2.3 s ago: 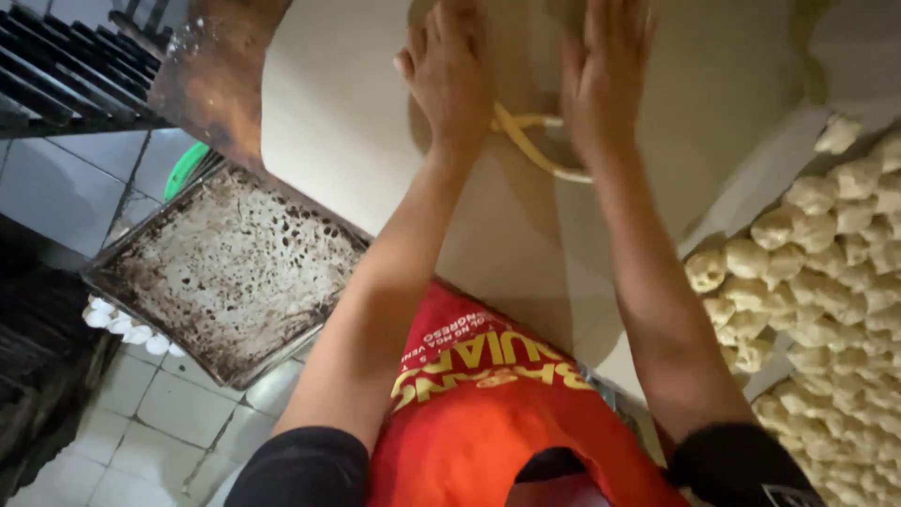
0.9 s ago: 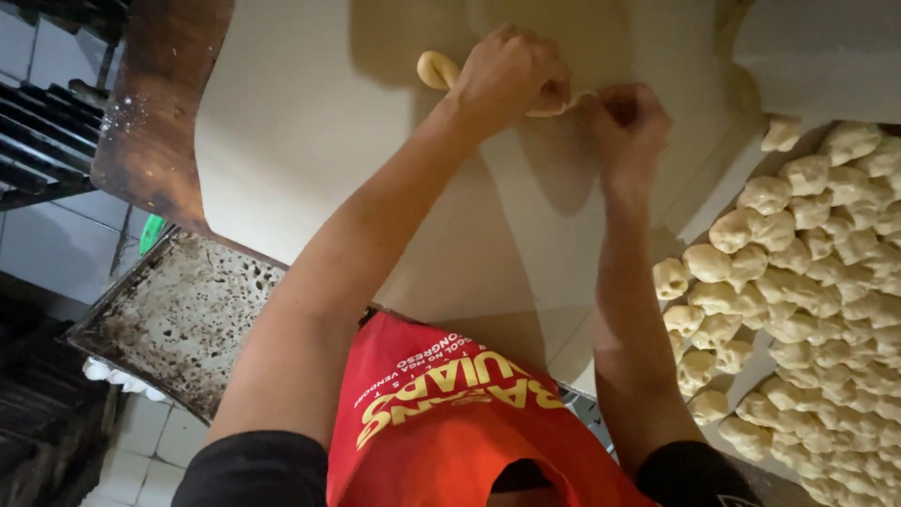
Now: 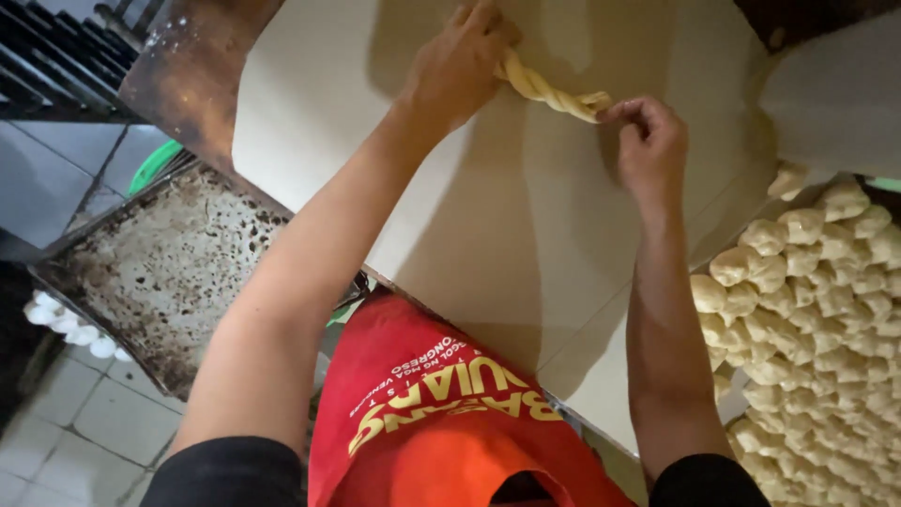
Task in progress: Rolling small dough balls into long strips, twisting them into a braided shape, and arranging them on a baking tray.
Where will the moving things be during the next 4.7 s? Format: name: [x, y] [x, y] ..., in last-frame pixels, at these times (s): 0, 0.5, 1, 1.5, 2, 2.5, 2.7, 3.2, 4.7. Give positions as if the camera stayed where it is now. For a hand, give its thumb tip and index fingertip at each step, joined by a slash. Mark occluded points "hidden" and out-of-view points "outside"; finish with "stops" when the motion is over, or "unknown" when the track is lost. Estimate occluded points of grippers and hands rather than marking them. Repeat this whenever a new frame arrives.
pale dough piece: [546, 93] [457, 114] [26, 300] [47, 281] [66, 272] [66, 272] [70, 270] [70, 258] [115, 254]
left hand: [497, 76]/[514, 42] [409, 116]/[409, 94] [28, 309]/[3, 299] [85, 297]/[22, 283] [274, 297]/[265, 267] [182, 269]/[130, 255] [163, 265]/[118, 245] [107, 241]/[88, 238] [512, 173]/[501, 131]
right hand: [632, 126]/[614, 115] [529, 109]/[538, 104] [104, 252]/[105, 246] [162, 282]/[150, 266] [610, 333]/[648, 353] [631, 288]/[641, 291] [434, 282]/[437, 252] [528, 118]/[551, 110] unknown

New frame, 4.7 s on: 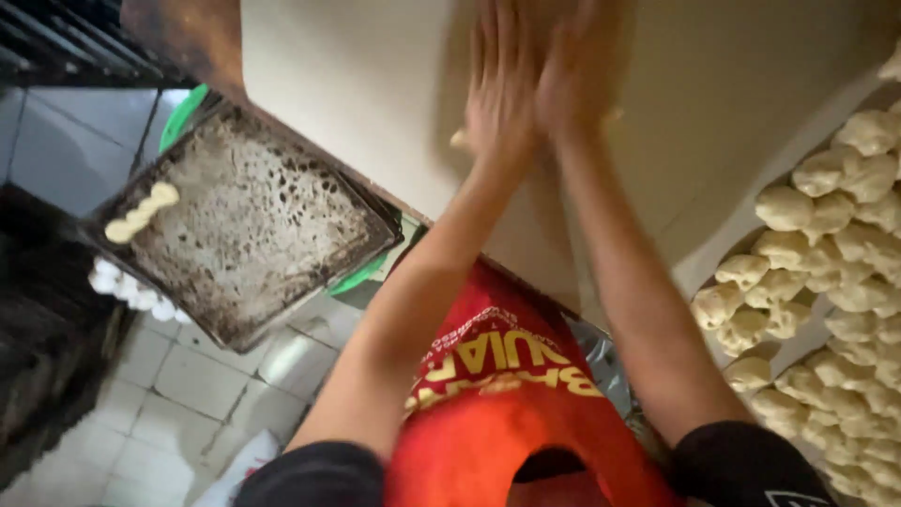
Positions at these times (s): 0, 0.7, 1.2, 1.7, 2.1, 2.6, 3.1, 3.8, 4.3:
pale dough piece: [536, 128] [533, 182] [578, 34] [551, 72] [514, 171] [543, 33] [518, 74] [490, 167] [534, 134]
left hand: [540, 73]/[525, 22] [451, 155]/[460, 114] outside outside [465, 225]/[474, 193] outside [386, 14]/outside [434, 98]/[425, 55] [398, 56]/outside

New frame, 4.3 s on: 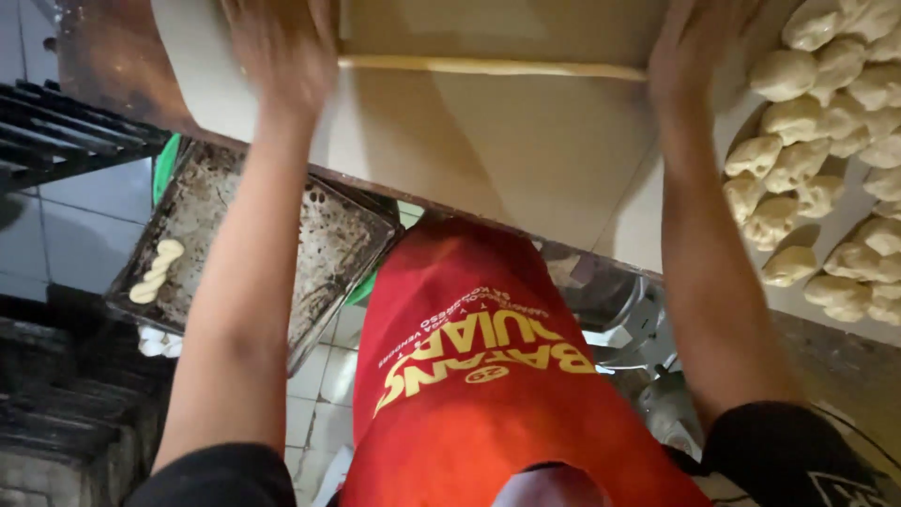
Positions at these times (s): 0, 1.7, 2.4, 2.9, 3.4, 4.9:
pale dough piece: [493, 66] [465, 130] [468, 56] [479, 78] [479, 119] [586, 174]
left hand: [327, 23]/outside [456, 197]/[455, 161] [311, 29]/outside [297, 38]/outside [468, 158]/[472, 98] [528, 184]/[538, 148]
right hand: [673, 13]/outside [485, 229]/[503, 166] [608, 57]/outside [636, 103]/[679, 50] [474, 166]/[495, 98] [804, 168]/[825, 179]

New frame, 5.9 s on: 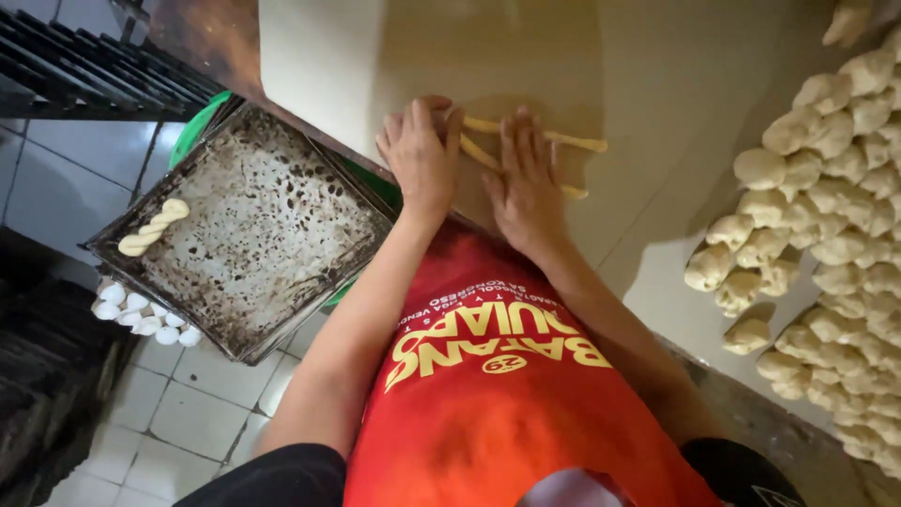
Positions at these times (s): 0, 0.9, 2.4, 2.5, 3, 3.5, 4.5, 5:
pale dough piece: [486, 144] [537, 93] [583, 39] [573, 31] [561, 25] [221, 234] [185, 248] [178, 247]
left hand: [460, 108]/[441, 108] [532, 18]/[511, 0] outside [515, 16]/outside [461, 47]/[459, 24] [146, 289]/[120, 288] [147, 286]/[136, 267] [319, 238]/[317, 219]
right hand: [490, 166]/[510, 118] [525, 115]/[566, 65] [645, 34]/[641, 21] [672, 28]/[667, 19] [583, 36]/[595, 24] [202, 236]/[207, 226] unknown

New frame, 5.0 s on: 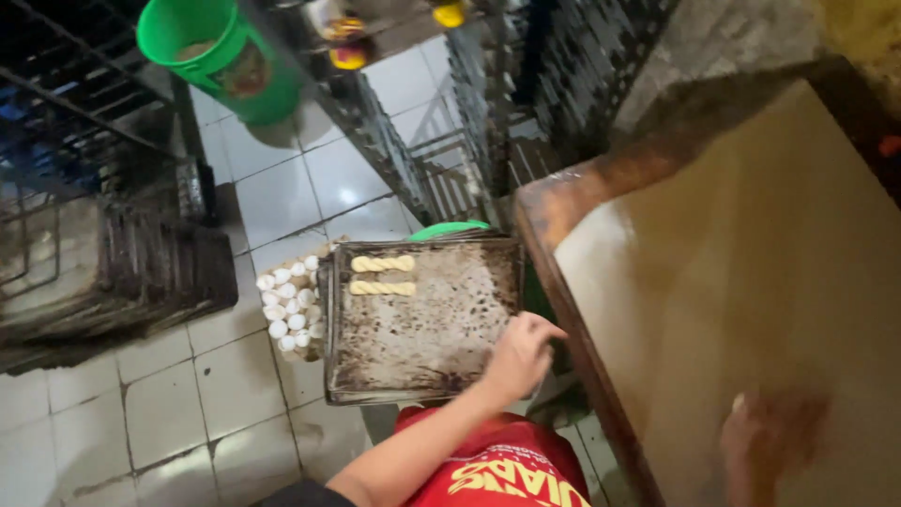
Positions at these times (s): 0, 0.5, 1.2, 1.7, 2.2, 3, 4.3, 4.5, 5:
pale dough piece: hidden [730, 403] [783, 366] [706, 399] [764, 373] [695, 375] [715, 328] [692, 343] [710, 348]
left hand: [547, 347]/[562, 335] [793, 449]/[806, 404] [770, 330]/[786, 310] [751, 383]/[782, 365] [753, 314]/[769, 300] [684, 400]/[727, 373] [663, 300]/[684, 269] [716, 300]/[728, 296] [683, 278]/[689, 271]
right hand: [757, 398]/[816, 398] [746, 406]/[793, 403] [765, 377]/[838, 368] [776, 411]/[805, 406] unknown

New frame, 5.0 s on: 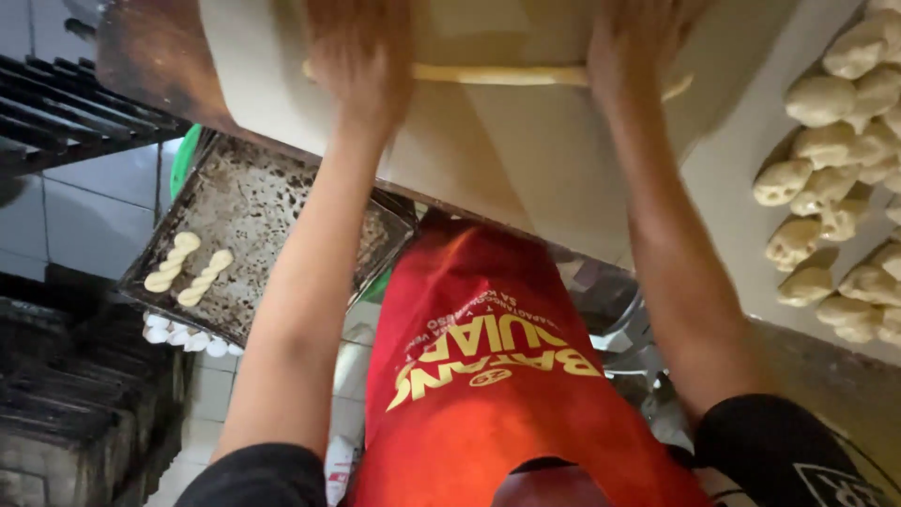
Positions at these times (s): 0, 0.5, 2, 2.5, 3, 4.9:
pale dough piece: [500, 75] hidden [525, 141] [516, 39] [543, 30] [538, 120]

